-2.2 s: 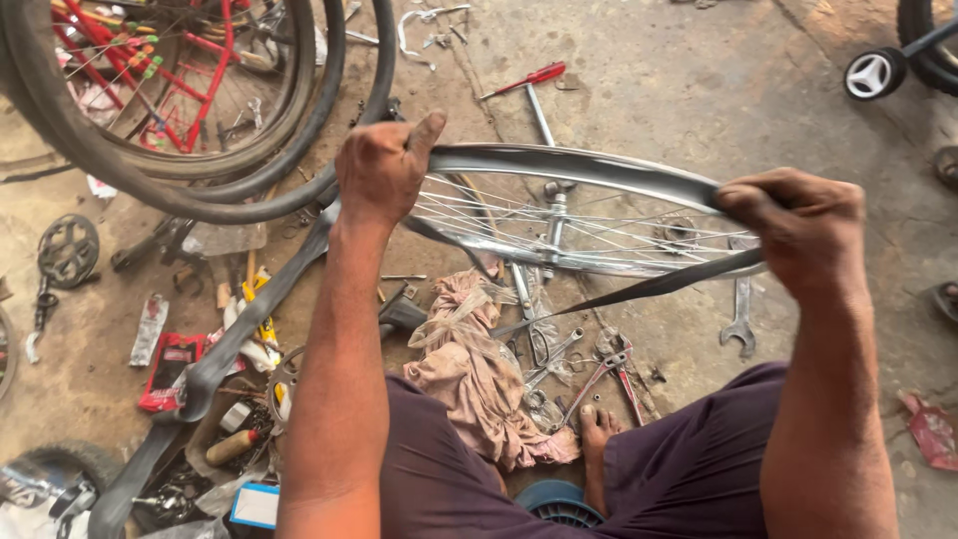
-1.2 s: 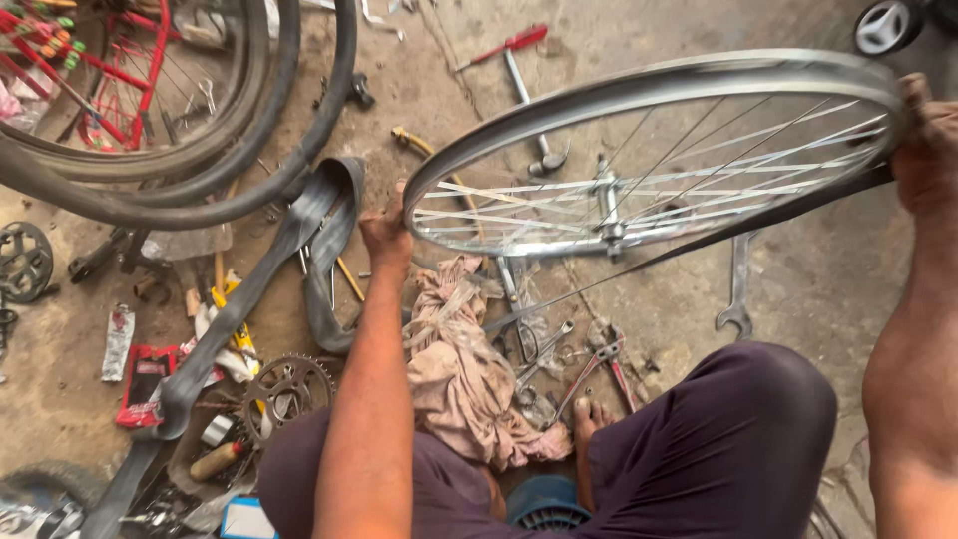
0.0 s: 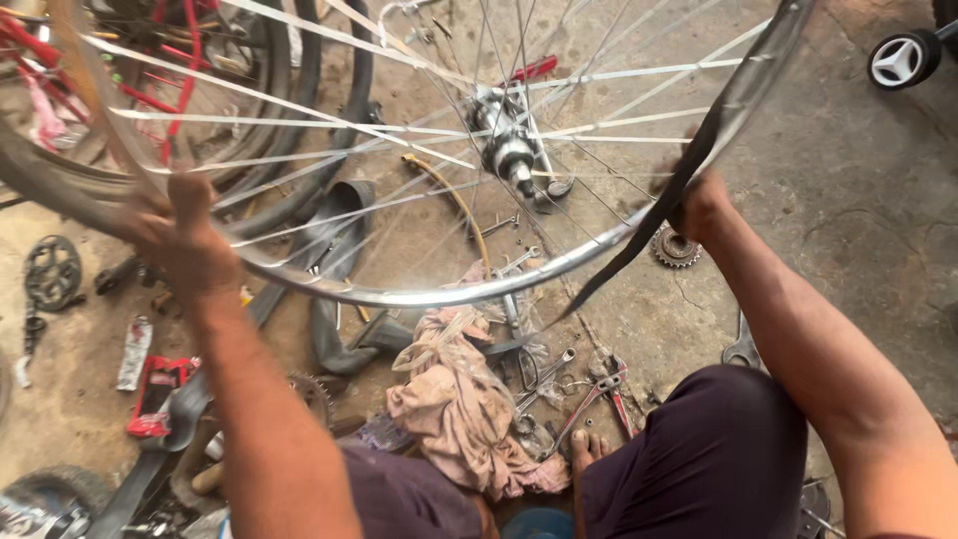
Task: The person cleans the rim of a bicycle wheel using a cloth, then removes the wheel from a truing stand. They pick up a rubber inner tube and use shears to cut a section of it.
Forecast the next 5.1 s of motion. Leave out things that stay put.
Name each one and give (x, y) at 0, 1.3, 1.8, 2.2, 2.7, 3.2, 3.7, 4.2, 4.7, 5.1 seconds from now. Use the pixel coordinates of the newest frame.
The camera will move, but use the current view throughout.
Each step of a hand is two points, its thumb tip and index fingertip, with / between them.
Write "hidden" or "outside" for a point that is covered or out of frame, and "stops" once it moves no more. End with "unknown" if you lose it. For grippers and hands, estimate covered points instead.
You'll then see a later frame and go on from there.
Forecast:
silver spoked bicycle wheel: (506, 135) (451, 114) (447, 151) (461, 168) (463, 198) (468, 169) (475, 180) (478, 176) (477, 165) (484, 166)
narrow black rubber strip: (659, 210) (510, 296) (495, 282) (479, 277) (475, 283) (486, 250) (485, 252) (494, 249) (492, 252) (525, 274)
left hand: (176, 180)/(208, 195) (237, 148)/(235, 208) (390, 83)/(360, 117) (407, 75)/(405, 102) (430, 111)/(415, 133) (466, 146)/(457, 171) (472, 171)/(480, 178) (477, 173)/(477, 178) (481, 169)/(481, 174) (514, 219)/(504, 230)
right hand: (700, 144)/(672, 169) (523, 249)/(518, 255) (529, 281)/(517, 287) (500, 315)/(490, 319) (478, 309)/(480, 321) (496, 288)/(492, 297) (498, 289)/(492, 295) (512, 270)/(503, 273) (516, 258)/(508, 267) (543, 209)/(534, 220)

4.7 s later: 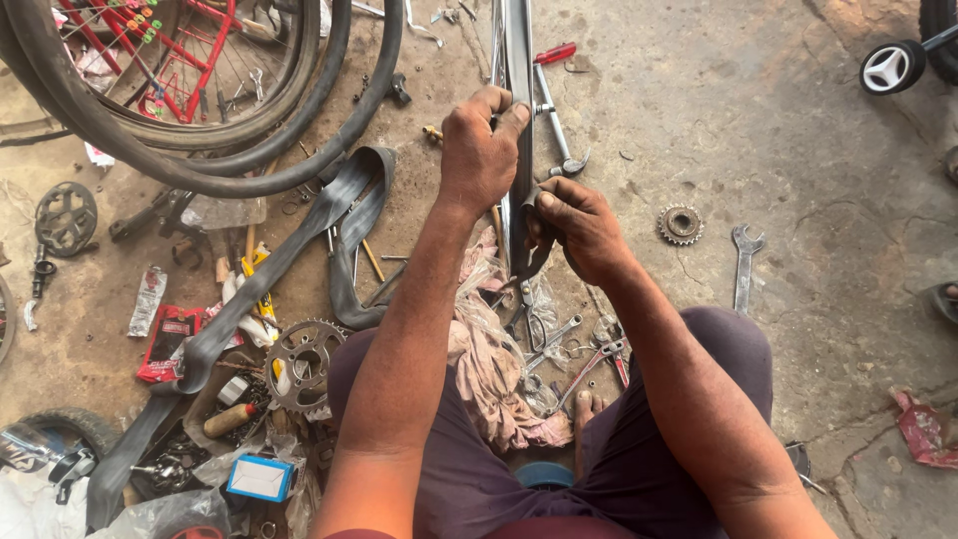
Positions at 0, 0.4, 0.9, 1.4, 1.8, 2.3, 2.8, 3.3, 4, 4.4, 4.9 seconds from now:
silver spoked bicycle wheel: (515, 108) (520, 110) (516, 106) (480, 107) (423, 143) (438, 165) stops
narrow black rubber strip: (522, 187) (550, 210) (535, 209) (494, 258) (636, 205) (592, 199) (545, 227) (506, 196) (486, 189) (511, 170) (507, 193)
large metal shears: (528, 307) (528, 307) (528, 307) (528, 307) (528, 307) (528, 307) (528, 307) (528, 307) (534, 271) (566, 264) (533, 259)
left hand: (522, 106)/(520, 114) (546, 157)/(536, 168) (531, 139)/(525, 151) (414, 89)/(422, 104) (292, 190)/(300, 186) (326, 189)/(333, 190) (542, 225)/(542, 221) (517, 190)/(518, 196) (498, 178)/(503, 181) (509, 166)/(515, 166) (512, 188)/(514, 190)
right hand: (545, 194)/(534, 204) (573, 149)/(563, 161) (555, 160)/(546, 170) (573, 182)/(565, 192) (662, 195)/(651, 201) (613, 202)/(605, 211) (552, 232)/(548, 236) (566, 235)/(567, 233) (554, 290)/(554, 288) (584, 312)/(559, 295) (538, 334)/(537, 290)

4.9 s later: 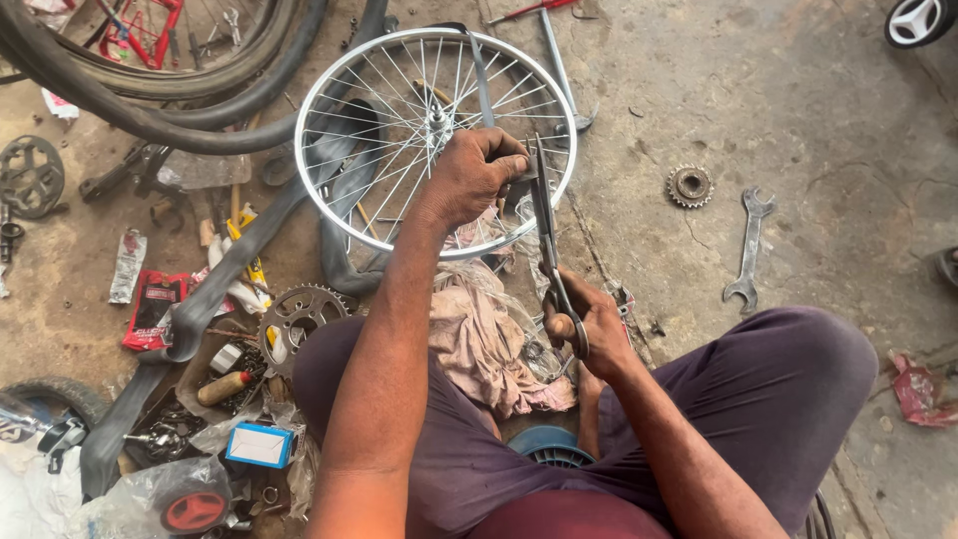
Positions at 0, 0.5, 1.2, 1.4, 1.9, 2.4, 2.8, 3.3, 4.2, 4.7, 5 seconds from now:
narrow black rubber strip: (516, 168) (524, 163) (573, 202) (580, 199) (575, 212) (581, 204) (580, 201) (579, 204) (584, 195) (598, 192) (602, 196)
large metal shears: (548, 247) (546, 253) (641, 144) (638, 138) (644, 130) (648, 132) (647, 134) (647, 138) (657, 127) (675, 122) (683, 123)
left hand: (522, 162)/(524, 164) (524, 158)/(526, 161) (571, 192)/(578, 188) (582, 190)/(586, 189) (579, 185)/(583, 192) (585, 192)/(586, 192) (578, 191)/(583, 190) (579, 197)/(581, 196) (583, 187)/(582, 190) (593, 188)/(593, 186) (598, 191)/(600, 193)
right hand: (549, 324)/(545, 270) (531, 325)/(547, 276) (602, 200)/(607, 171) (623, 181)/(605, 167) (596, 202)/(610, 154) (600, 199)/(612, 155) (596, 201)/(611, 159) (593, 203)/(614, 158) (591, 206)/(632, 151) (610, 200)/(639, 139) (615, 196)/(646, 138)

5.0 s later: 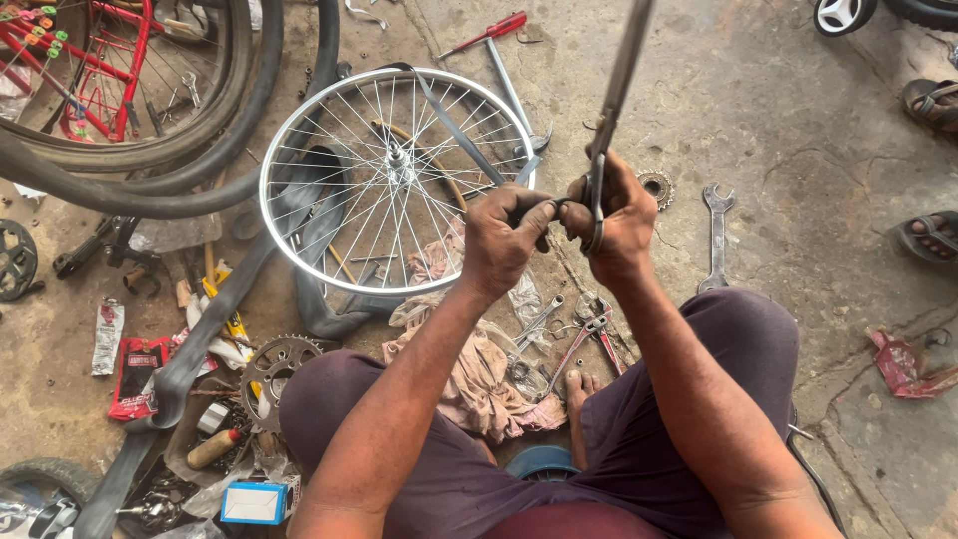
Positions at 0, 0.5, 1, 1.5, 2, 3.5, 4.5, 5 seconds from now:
narrow black rubber strip: (554, 207) (547, 205) (545, 207) (548, 207) (528, 205) (497, 201) (531, 202) (592, 176)
large metal shears: (605, 132) (596, 147) (590, 143) (585, 141) (569, 159) (530, 216) (575, 165) (823, 126)
left hand: (549, 202)/(552, 204) (550, 204)/(553, 198) (549, 202)/(552, 197) (551, 208)/(554, 197) (530, 198)/(529, 190) (494, 177)/(502, 183) (530, 196)/(538, 196) (466, 229)/(473, 210)
right hand: (565, 205)/(588, 147) (557, 204)/(601, 152) (555, 204)/(597, 145) (556, 210)/(588, 144) (534, 231)/(572, 164) (517, 298)/(546, 203) (537, 233)/(580, 165) (778, 129)/(774, 128)

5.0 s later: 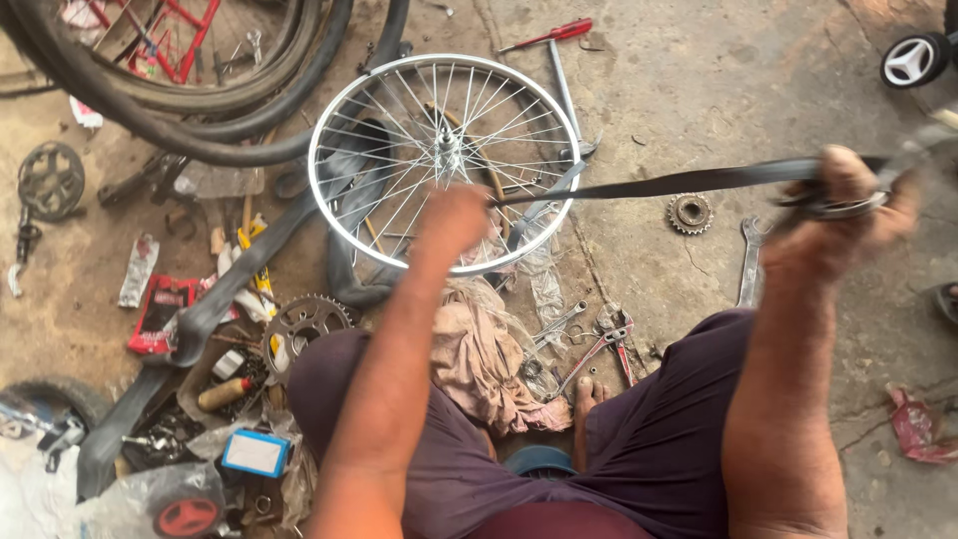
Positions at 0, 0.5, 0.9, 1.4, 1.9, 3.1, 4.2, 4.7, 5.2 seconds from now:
narrow black rubber strip: (644, 187) (568, 241) (568, 205) (581, 240) (584, 270) (585, 222) (529, 201) (572, 211) (535, 211)
large metal shears: (891, 168) (584, 185) (850, 168) (631, 180) (632, 180) (626, 176) (584, 165) (597, 151) (624, 151)
left hand: (508, 222)/(516, 205) (588, 237)/(589, 232) (475, 222)/(477, 204) (582, 253)/(602, 222) (606, 241)/(604, 209) (582, 234)/(587, 201) (513, 170)/(507, 163) (573, 209)/(570, 214) (548, 194)/(548, 198)
right hand: (843, 164)/(839, 163) (594, 252)/(596, 201) (798, 174)/(871, 148) (601, 214)/(628, 179) (621, 219)/(628, 189) (632, 192)/(635, 171) (561, 229)/(585, 175) (575, 225)/(601, 148) (589, 227)/(628, 154)

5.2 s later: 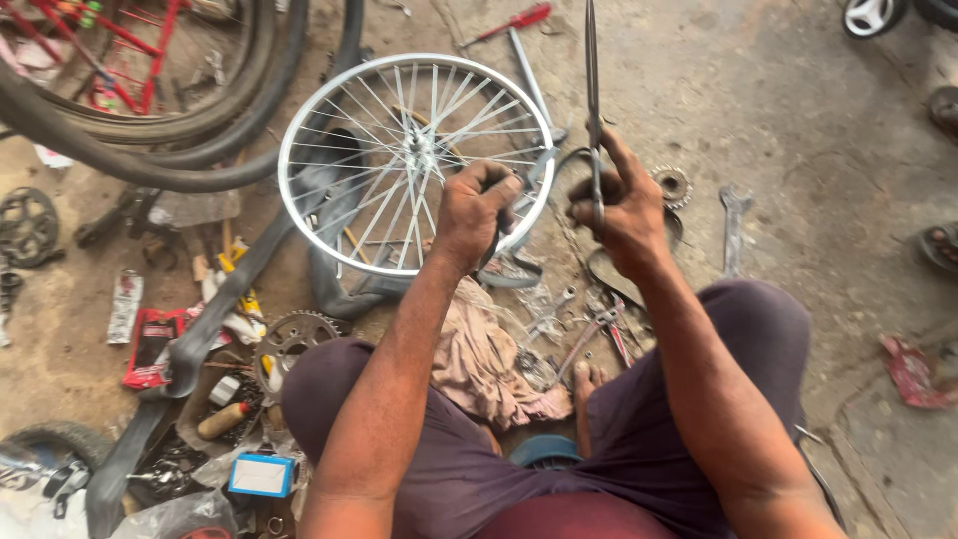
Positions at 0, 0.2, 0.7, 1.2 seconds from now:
narrow black rubber strip: (512, 202) (500, 191) (495, 206) (489, 208)
large metal shears: (594, 132) (555, 189) (516, 219) (510, 220)
left hand: (523, 184)/(524, 187) (491, 163)/(497, 161) (467, 151)/(473, 152) (466, 151)/(471, 150)
right hand: (567, 213)/(600, 134) (544, 256)/(568, 185) (524, 297)/(526, 218) (515, 296)/(518, 219)

